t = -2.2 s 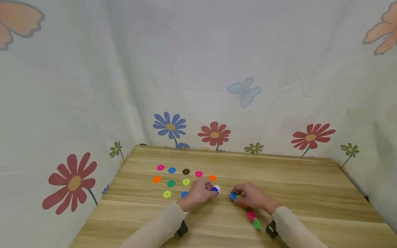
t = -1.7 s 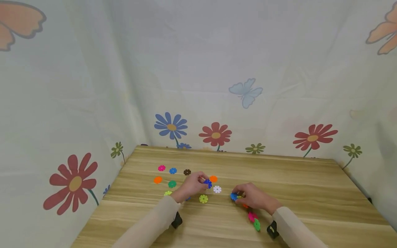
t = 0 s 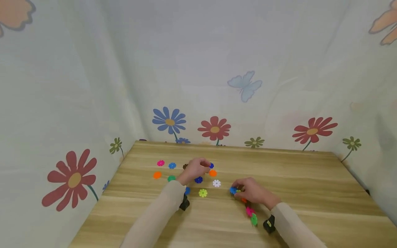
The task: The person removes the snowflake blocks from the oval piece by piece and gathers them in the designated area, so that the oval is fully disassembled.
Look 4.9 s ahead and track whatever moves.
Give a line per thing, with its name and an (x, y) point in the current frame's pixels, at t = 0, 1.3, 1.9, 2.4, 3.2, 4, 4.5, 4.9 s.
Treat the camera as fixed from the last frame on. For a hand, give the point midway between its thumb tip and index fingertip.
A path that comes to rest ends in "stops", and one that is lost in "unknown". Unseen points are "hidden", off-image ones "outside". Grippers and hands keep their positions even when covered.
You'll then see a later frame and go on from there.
light blue snowflake block: (233, 191) (231, 188) (231, 188) (230, 189) (228, 190) (214, 186) (217, 192) (219, 193)
orange snowflake block: (244, 200) hidden (242, 189) stops
pink snowflake block: (250, 211) (248, 208) (251, 204) stops
light green snowflake block: (254, 220) (253, 214) (256, 210) (258, 208) stops
left hand: (206, 166) (225, 185) (227, 186) (227, 186) (225, 187) (211, 185) (214, 191) (214, 192)

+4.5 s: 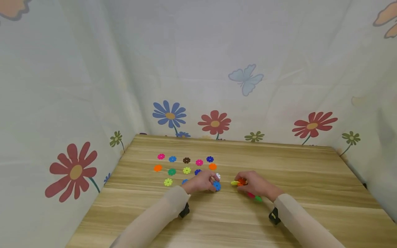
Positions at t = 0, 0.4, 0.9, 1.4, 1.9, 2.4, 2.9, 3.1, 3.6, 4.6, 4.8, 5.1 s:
yellow-green snowflake block: (234, 183) (234, 183) (234, 183) (233, 183) (233, 183) (232, 183) (233, 182) (233, 181) (232, 180) (200, 176) (196, 180) (193, 188)
left hand: (213, 185) (214, 185) (213, 182) (224, 182) (226, 183) (224, 183) (229, 183) (230, 182) (227, 180) (199, 174) (194, 178) (191, 186)

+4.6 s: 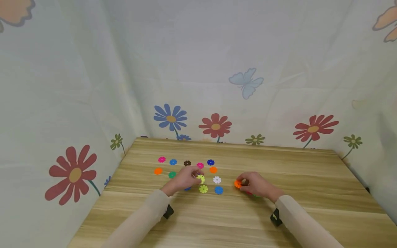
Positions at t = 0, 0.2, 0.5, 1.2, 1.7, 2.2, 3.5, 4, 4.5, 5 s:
yellow-green snowflake block: (200, 179) (197, 183) (194, 191) (193, 197) stops
orange snowflake block: (238, 184) (238, 185) (238, 185) (238, 184) (238, 185) (238, 185) (234, 186) (233, 187) (231, 187) (229, 186)
pink snowflake block: (249, 193) hidden hidden hidden hidden hidden hidden (245, 186) (243, 187) (241, 186)
left hand: (199, 177) (195, 181) (192, 189) (191, 195) (192, 188) (207, 184) (227, 186) stops

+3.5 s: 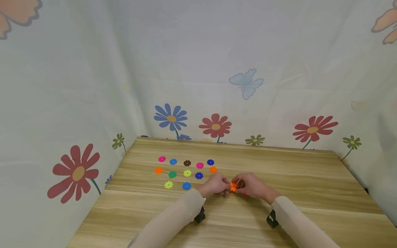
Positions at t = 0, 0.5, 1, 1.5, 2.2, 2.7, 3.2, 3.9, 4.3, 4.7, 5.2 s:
orange snowflake block: (233, 186) (233, 186) (231, 187) (229, 185) (226, 184) (223, 182) (216, 181) (211, 198) stops
left hand: (226, 186) (226, 186) (224, 185) (224, 184) (223, 182) (220, 179) (213, 178) (208, 195) (207, 197) (207, 196) (213, 189)

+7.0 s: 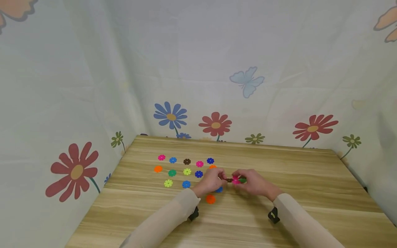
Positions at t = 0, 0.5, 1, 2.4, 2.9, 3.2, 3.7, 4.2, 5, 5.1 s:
brown snowflake block: (229, 180) (229, 180) (228, 178) (225, 168) stops
left hand: (222, 180) (224, 180) (227, 179) (221, 168) (222, 171) (221, 170) (218, 167) (217, 175) (226, 184) (226, 184)
right hand: (228, 179) (229, 180) (228, 180) (233, 184) (235, 184) (234, 185) (234, 184) (232, 184) (228, 184) (228, 184)

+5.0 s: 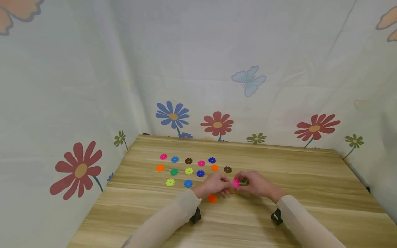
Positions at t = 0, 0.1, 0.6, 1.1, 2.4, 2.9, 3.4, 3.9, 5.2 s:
pink snowflake block: (236, 183) (236, 183) (234, 183) (232, 183) (228, 182) (224, 177) (225, 177) (232, 187) (233, 189)
left hand: (228, 184) (228, 184) (228, 182) (226, 181) (225, 179) (220, 175) (222, 176) (228, 186) (228, 188)
right hand: (230, 184) (230, 183) (228, 183) (234, 183) (232, 182) (236, 183) (240, 183) (244, 182) (243, 177)

